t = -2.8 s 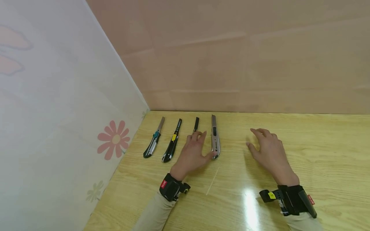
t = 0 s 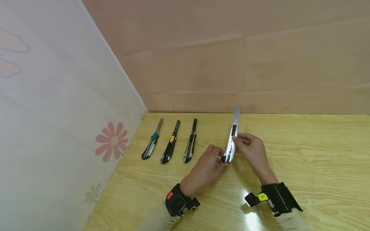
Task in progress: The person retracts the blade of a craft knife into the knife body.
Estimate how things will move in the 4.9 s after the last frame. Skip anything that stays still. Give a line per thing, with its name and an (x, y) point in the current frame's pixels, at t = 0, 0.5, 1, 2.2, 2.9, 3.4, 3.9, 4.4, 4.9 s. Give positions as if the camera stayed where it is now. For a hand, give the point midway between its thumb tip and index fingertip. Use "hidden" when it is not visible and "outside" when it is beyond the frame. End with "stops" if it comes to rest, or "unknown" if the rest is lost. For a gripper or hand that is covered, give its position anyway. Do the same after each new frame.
right hand: (238, 137) (239, 133) (242, 130) (236, 132) (236, 132) (234, 135) stops

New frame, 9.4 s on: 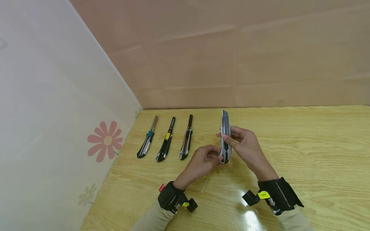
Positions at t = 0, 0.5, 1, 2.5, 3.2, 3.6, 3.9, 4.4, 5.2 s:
silver craft knife: (225, 138) (225, 138) (225, 136) (223, 136) (222, 136) (222, 136) (223, 136) (223, 136) (232, 148)
left hand: (227, 157) (226, 157) (225, 154) (224, 154) (224, 154) (223, 154) (223, 154) (224, 154) (234, 164)
right hand: (225, 133) (225, 134) (225, 133) (223, 135) (222, 136) (222, 137) (223, 137) (223, 138) (235, 142)

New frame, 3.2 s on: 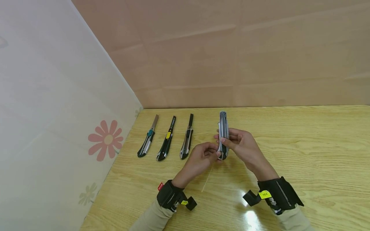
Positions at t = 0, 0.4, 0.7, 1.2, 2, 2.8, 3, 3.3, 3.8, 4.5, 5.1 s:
silver craft knife: (223, 135) (223, 135) (223, 136) (223, 135) (233, 147) (235, 153) (236, 154) (236, 155) stops
left hand: (224, 153) (224, 153) (224, 153) (225, 153) (234, 163) (236, 169) (236, 172) (236, 172) (218, 155) (191, 141) (191, 151)
right hand: (223, 136) (223, 136) (223, 137) (223, 137) (236, 142) (239, 148) (241, 148) stops

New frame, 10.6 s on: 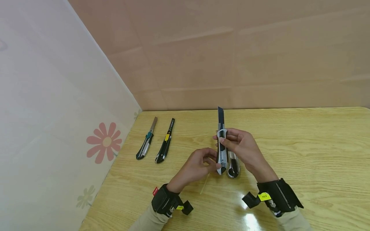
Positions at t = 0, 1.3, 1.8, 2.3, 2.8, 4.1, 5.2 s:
left hand: (224, 164) (223, 163) (221, 162) (220, 160) stops
right hand: (222, 137) (221, 138) (220, 138) (220, 141) (219, 142) stops

